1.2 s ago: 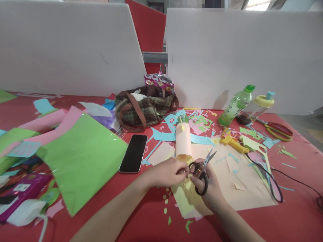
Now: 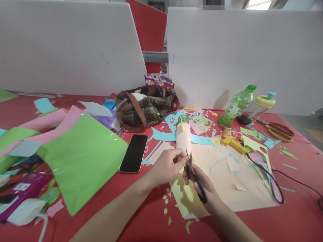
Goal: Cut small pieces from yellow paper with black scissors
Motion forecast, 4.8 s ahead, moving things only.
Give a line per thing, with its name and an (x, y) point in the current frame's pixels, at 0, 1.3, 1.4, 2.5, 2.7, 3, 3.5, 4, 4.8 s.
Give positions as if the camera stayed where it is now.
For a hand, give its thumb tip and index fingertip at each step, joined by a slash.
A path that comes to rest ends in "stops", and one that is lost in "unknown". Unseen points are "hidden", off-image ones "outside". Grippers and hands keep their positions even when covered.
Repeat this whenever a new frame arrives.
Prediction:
black-handled scissors: (193, 173) (193, 174) (192, 174) (197, 161) (192, 156) (195, 144) (193, 146) (184, 167) (185, 168)
small yellow paper piece: (187, 159) (187, 160) (186, 160) (183, 164) (179, 161) (179, 149) (178, 150) (178, 148) (181, 152)
left hand: (187, 159)/(188, 165) (186, 161)/(186, 168) (185, 162)/(185, 169) (181, 166)/(178, 175) (179, 163)/(175, 171) (177, 153)/(181, 160) (178, 149)/(178, 159) (178, 150)/(177, 160) (181, 153)/(179, 163)
right hand: (196, 183)/(186, 165) (195, 182)/(185, 168) (194, 183)/(184, 168) (184, 165)/(189, 152) (179, 163)/(185, 148) (183, 148)/(189, 136) (182, 151)/(186, 139) (177, 171)/(174, 161) (178, 172)/(179, 168)

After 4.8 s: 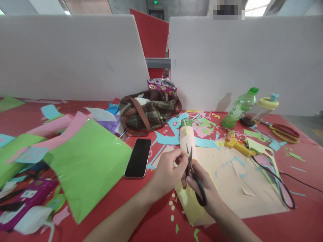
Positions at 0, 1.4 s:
black-handled scissors: (192, 173) (187, 179)
small yellow paper piece: (187, 156) (178, 158)
left hand: (187, 157)/(186, 168) (176, 160)/(171, 171)
right hand: (185, 177)/(186, 173) (180, 183)/(177, 174)

